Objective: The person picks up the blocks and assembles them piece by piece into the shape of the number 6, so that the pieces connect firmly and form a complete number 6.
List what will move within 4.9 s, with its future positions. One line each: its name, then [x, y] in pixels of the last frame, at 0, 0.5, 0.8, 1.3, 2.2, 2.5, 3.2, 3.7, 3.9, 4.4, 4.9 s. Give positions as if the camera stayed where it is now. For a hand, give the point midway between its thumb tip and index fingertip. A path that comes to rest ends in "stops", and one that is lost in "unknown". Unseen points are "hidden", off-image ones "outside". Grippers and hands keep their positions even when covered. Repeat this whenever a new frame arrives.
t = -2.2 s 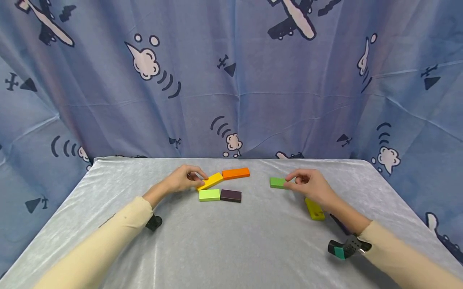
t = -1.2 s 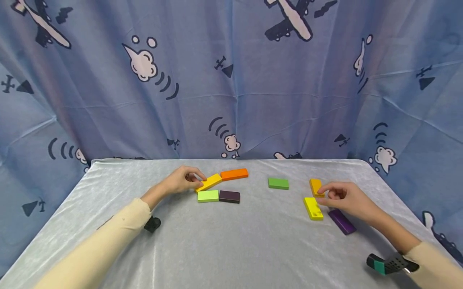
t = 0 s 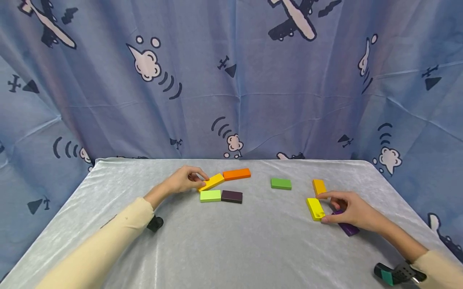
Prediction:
bright yellow block with small marking: [316, 209] [317, 208] [316, 206] [306, 200] [284, 200] [277, 202] [262, 210] [251, 213] [248, 213] [245, 213] [243, 213]
right hand: [326, 207] [326, 207] [327, 205] [316, 200] [294, 201] [287, 202] [272, 211] [261, 213] [258, 213] [254, 213] [252, 214]

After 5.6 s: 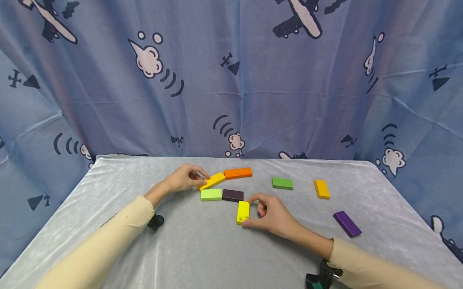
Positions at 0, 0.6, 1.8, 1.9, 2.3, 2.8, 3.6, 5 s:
right hand: [252, 214] [253, 212] [283, 201] [287, 200] [297, 196] [304, 190] [301, 184] [294, 185]

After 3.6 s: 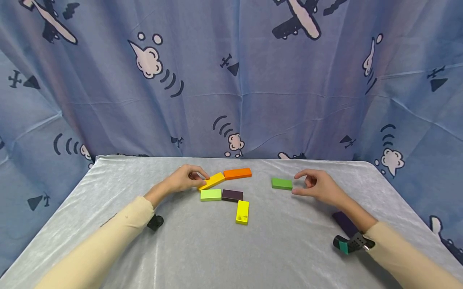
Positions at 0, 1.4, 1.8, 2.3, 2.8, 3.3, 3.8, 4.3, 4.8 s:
green block: [282, 184] [282, 183] [281, 184] [275, 184] [271, 188] [259, 197] [248, 205] [242, 212] [237, 219]
right hand: [300, 185] [294, 185] [292, 185] [288, 185] [283, 190] [272, 198] [262, 205] [256, 211] [250, 218]

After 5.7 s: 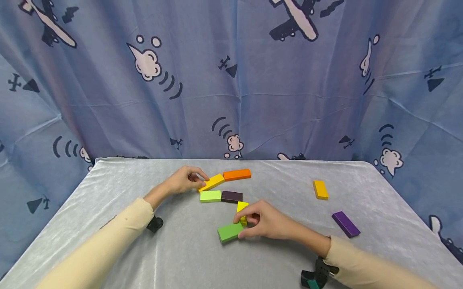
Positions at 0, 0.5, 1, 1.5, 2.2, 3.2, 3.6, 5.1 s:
right hand: [244, 231] [242, 232] [241, 231] [240, 231] [239, 230] [252, 218] [277, 208] [341, 201]

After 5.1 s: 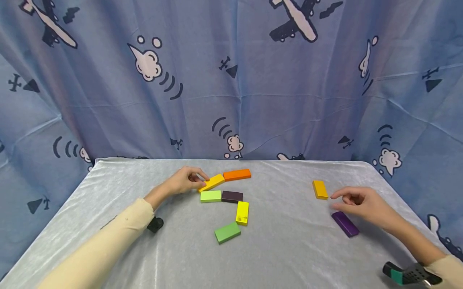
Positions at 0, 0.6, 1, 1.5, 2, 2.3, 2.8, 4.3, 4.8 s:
purple block: [345, 224] [345, 224] [346, 224] [343, 220] [326, 212] [318, 207] [307, 203] [264, 203] [253, 204]
right hand: [340, 201] [353, 216] [354, 220] [350, 217] [334, 211] [326, 206] [316, 201] [273, 202] [261, 203]

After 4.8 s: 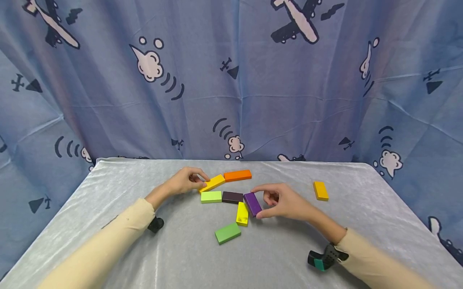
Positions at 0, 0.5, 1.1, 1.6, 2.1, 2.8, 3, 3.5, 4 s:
purple block: [253, 205] [242, 207] [225, 213] [215, 219] [205, 225] [202, 228] stops
right hand: [262, 204] [249, 206] [233, 212] [222, 218] [213, 224] [209, 227] stops

